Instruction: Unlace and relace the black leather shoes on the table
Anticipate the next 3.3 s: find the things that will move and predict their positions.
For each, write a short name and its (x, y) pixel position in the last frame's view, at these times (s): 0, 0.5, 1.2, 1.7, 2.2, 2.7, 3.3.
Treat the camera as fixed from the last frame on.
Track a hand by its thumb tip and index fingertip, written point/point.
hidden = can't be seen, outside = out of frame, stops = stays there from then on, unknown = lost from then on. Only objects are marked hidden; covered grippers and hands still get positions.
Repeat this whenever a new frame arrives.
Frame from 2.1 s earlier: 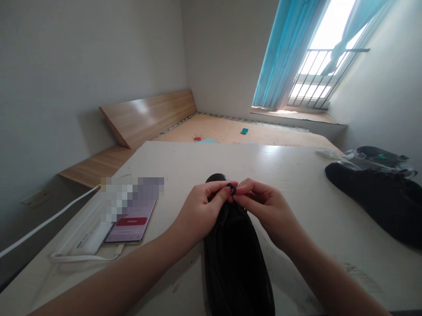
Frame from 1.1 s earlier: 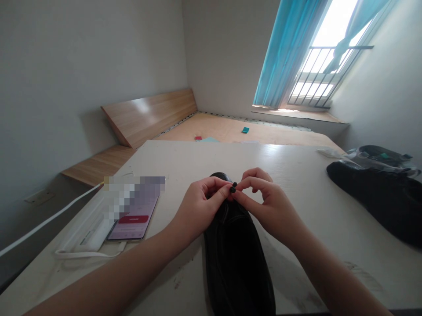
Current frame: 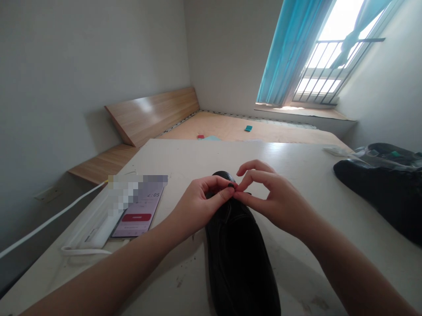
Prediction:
left hand: (238, 189)/(239, 190) (232, 192)/(239, 191) (228, 192)/(235, 194) (225, 193)/(224, 197) (222, 191)/(214, 199) (233, 191)/(227, 197) (225, 191)/(210, 205)
right hand: (235, 192)/(240, 195) (233, 193)/(238, 198) (237, 186)/(235, 194) (242, 176)/(237, 182) (243, 184)/(239, 184) (245, 182)/(242, 186) (248, 190)/(250, 196)

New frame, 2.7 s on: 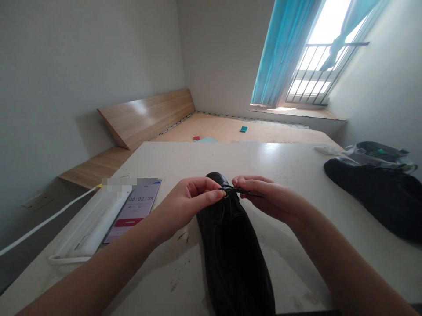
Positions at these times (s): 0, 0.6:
left hand: (225, 193)/(220, 198) (218, 193)/(203, 207)
right hand: (237, 183)/(234, 188) (240, 191)/(243, 197)

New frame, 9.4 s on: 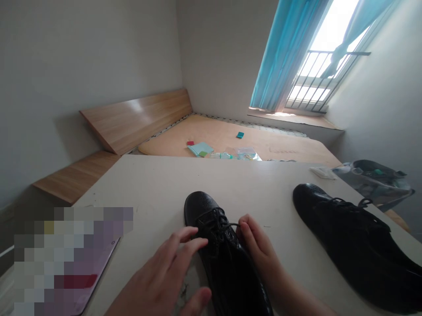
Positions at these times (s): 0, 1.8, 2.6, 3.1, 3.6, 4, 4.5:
black leather shoe: (224, 262) (224, 262) (220, 270) (224, 266) (223, 269) (222, 270) (217, 277)
black shoelace: (218, 227) (197, 262) (183, 273) (213, 230) (203, 289) (173, 283) (212, 258)
right hand: (240, 223)/(240, 238) (255, 253)/(272, 295) (213, 235)/(215, 240) (215, 237)/(222, 251) unknown

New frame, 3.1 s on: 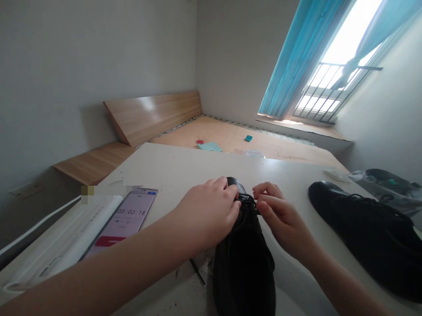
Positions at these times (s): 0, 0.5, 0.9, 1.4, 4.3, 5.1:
black shoelace: (247, 202) (260, 229) (246, 210) (250, 222) (243, 212) (258, 179)
left hand: (240, 200)/(235, 202) (244, 205)/(241, 209) (265, 161)/(249, 198) (249, 196)/(243, 203) (226, 137)/(238, 136) (251, 183)/(236, 203)
right hand: (253, 203)/(257, 219) (375, 305)/(341, 310) (250, 198)/(243, 199) (258, 197)/(255, 205) (268, 183)/(269, 196) (310, 177)/(308, 199)

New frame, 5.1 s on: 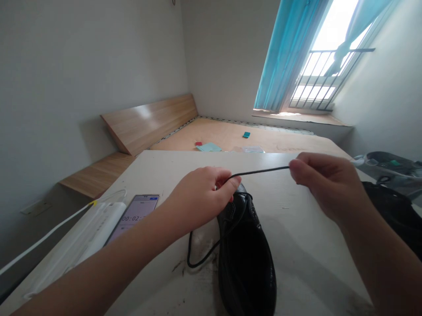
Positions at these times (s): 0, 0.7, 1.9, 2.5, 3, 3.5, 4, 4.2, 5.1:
black leather shoe: (245, 242) hidden (243, 248) (245, 246) (244, 249) (244, 250) (242, 251) (242, 249) (242, 255)
black shoelace: (247, 175) (210, 254) (230, 130) (257, 167) (262, 167) (268, 173) (266, 179) (268, 180) (279, 197)
left hand: (242, 179)/(230, 200) (264, 187)/(262, 206) unknown

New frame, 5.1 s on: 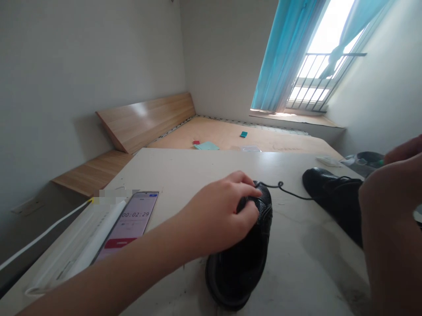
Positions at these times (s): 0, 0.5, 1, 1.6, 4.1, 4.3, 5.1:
black leather shoe: (243, 245) (243, 245) (244, 233) (245, 234) (247, 232) (249, 236) (231, 215)
black shoelace: (278, 191) (287, 204) (272, 198) hidden (271, 208) hidden hidden
left hand: (251, 201)/(262, 197) (255, 208)/(270, 181) (231, 197)/(225, 205) (231, 180)/(226, 182) (236, 201)/(243, 192) (237, 215)/(240, 205) (269, 286)/(260, 288)

